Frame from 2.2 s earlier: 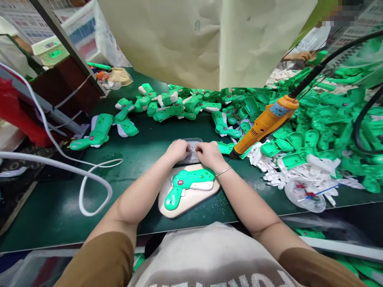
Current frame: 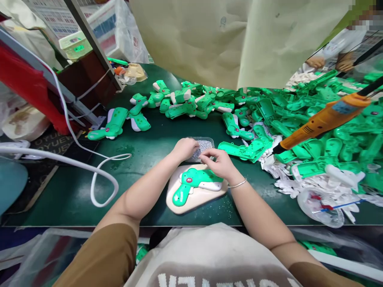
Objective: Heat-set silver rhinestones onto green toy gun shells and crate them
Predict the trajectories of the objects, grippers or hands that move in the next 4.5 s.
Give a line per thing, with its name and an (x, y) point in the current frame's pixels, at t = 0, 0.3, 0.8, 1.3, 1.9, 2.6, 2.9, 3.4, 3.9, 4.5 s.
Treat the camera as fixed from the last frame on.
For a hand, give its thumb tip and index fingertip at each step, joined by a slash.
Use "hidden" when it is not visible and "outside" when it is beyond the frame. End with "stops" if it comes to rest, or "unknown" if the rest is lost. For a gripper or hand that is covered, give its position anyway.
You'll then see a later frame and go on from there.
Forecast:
orange electric screwdriver: (323, 121) (323, 121) (323, 121) (323, 121) (268, 138) (254, 140) (255, 166) (251, 144) (242, 145) (223, 142)
left hand: (197, 147)/(198, 152) (188, 149)/(192, 147) (185, 186)/(188, 187) (180, 194)/(179, 181) (198, 146)/(200, 148) (183, 173)/(180, 175) (176, 193)/(176, 196) (182, 198)/(181, 195) (181, 195)/(181, 196) (188, 189)/(183, 163)
right hand: (200, 155)/(199, 160) (196, 165)/(193, 166) (184, 177)/(183, 181) (248, 165)/(246, 160) (265, 161)/(235, 153) (258, 157)/(232, 156) (257, 184)/(227, 178) (251, 170)/(218, 163) (241, 167)/(211, 164) (221, 166)/(195, 164)

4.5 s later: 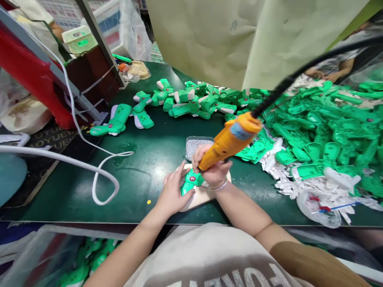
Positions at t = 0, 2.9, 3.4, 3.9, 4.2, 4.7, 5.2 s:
orange electric screwdriver: (230, 141) (276, 108) stops
green and white toy gun: hidden hidden hidden outside outside (227, 189) (208, 176)

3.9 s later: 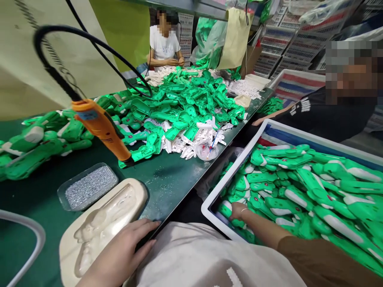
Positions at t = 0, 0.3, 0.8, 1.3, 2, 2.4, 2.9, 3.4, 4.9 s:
green and white toy gun: (230, 211) (255, 202) (34, 276) (56, 254) (60, 249) stops
left hand: (154, 235)/(163, 225) (140, 241)/(147, 230) (82, 257)/(68, 231) (110, 234)/(110, 217) (96, 195)/(101, 193) (86, 213)/(90, 213) (110, 215)/(116, 214) (99, 201)/(105, 201) (120, 224)/(125, 225)
right hand: (222, 217)/(233, 208) (254, 209)/(250, 199) (123, 211)/(128, 186) (124, 202)/(118, 204) (106, 187)/(104, 192) (124, 196)/(126, 198) (130, 198)/(132, 203) (109, 187)/(110, 189) (92, 189)/(93, 187)

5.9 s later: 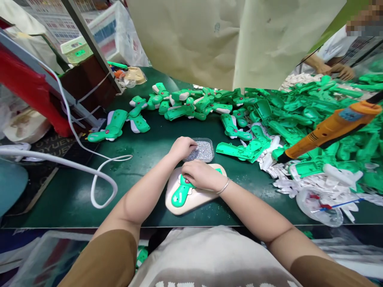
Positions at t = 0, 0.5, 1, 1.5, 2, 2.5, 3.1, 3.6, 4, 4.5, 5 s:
orange electric screwdriver: (330, 130) (330, 130) (279, 134) (250, 144) (269, 159) (252, 153) (227, 145) (224, 163) (197, 151) (200, 164) (187, 182)
green and white toy gun: (187, 184) (187, 184) (187, 184) (187, 184) (187, 184) (196, 180) (194, 180) (193, 180) (191, 183) (188, 189) (181, 197)
left hand: (194, 146)/(198, 148) (185, 182)/(185, 184) (192, 155)/(194, 155) (199, 149)/(201, 151) (183, 176)/(181, 178) (180, 199)/(179, 200) (175, 197)/(180, 197) (183, 192)/(180, 169) (185, 194)/(179, 168) (183, 198)/(183, 170) (178, 204)/(180, 180)
right hand: (184, 175)/(184, 178) (277, 173)/(287, 169) (253, 158)/(240, 146) (244, 159)/(226, 157) (265, 177)/(230, 171) (250, 177)/(222, 173) (226, 167)/(206, 165) (220, 182)/(202, 179) (190, 169)/(180, 168) (197, 185)/(182, 183) (190, 202)/(174, 198)

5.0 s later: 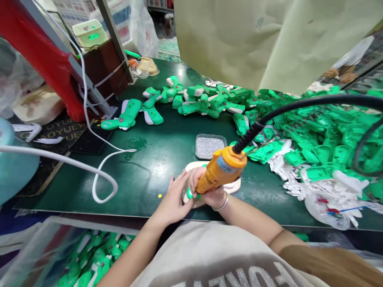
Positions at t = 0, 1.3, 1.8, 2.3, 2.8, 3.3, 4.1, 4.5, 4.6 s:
orange electric screwdriver: (221, 170) (366, 117) stops
green and white toy gun: hidden hidden outside (337, 235) (224, 168) stops

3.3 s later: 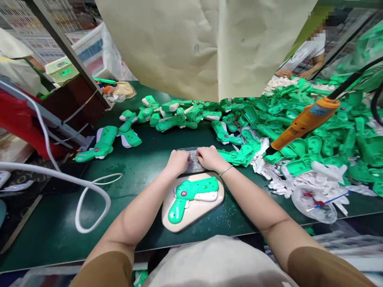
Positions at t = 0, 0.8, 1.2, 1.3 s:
left hand: (188, 159)/(189, 162) (197, 181)/(200, 184) stops
right hand: (197, 155)/(196, 158) (204, 160)/(201, 161) (214, 177)/(212, 179) (214, 177)/(212, 180)

